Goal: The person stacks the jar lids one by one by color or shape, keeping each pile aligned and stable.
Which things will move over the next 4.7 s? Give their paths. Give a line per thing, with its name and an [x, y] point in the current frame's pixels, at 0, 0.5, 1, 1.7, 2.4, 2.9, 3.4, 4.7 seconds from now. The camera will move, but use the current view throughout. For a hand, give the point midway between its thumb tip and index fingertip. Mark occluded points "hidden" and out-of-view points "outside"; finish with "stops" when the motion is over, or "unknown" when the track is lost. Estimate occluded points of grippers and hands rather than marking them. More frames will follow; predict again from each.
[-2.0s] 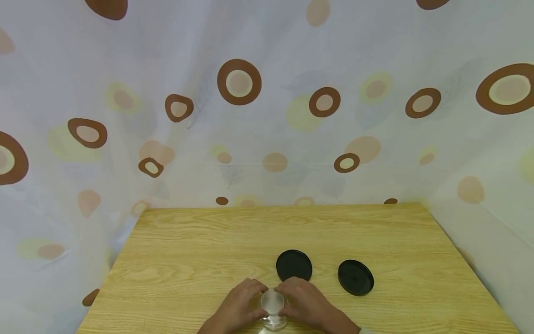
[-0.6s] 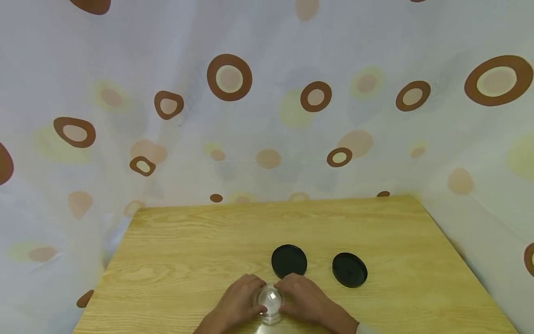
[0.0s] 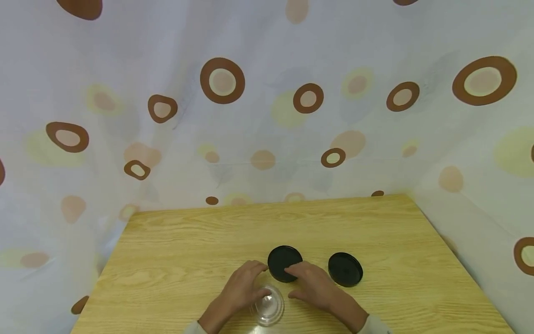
larger black round lid: [285, 263] [285, 263] [285, 263] [285, 265] [287, 265] [293, 265] [300, 272] [311, 293]
left hand: [276, 276] [279, 260] [278, 259] [277, 261] [279, 261] [285, 262] [291, 268] [301, 291]
right hand: [292, 278] [302, 264] [306, 258] [304, 263] [304, 263] [310, 264] [316, 270] [326, 291]

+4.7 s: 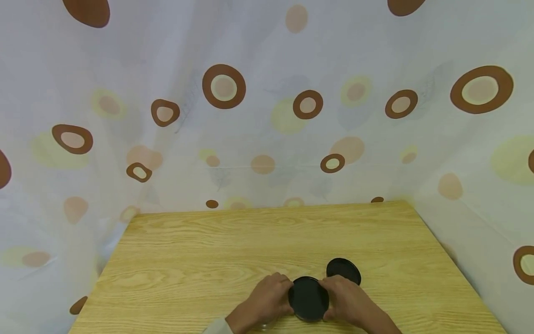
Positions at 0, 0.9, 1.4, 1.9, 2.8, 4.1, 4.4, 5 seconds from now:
left hand: [299, 295] [298, 297] [308, 287] [320, 282] [331, 273] [336, 273] stops
right hand: [324, 296] [326, 300] [335, 284] [344, 275] [361, 270] [356, 273] stops

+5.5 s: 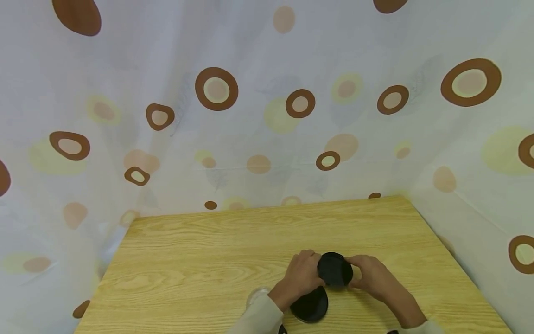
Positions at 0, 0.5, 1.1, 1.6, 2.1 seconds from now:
smaller black round lid: [335, 270] [330, 270] [320, 276] [312, 282] [308, 290]
left hand: [327, 268] [322, 269] [313, 275] [305, 279] [301, 288]
right hand: [349, 269] [343, 272] [331, 274] [326, 280] [323, 287]

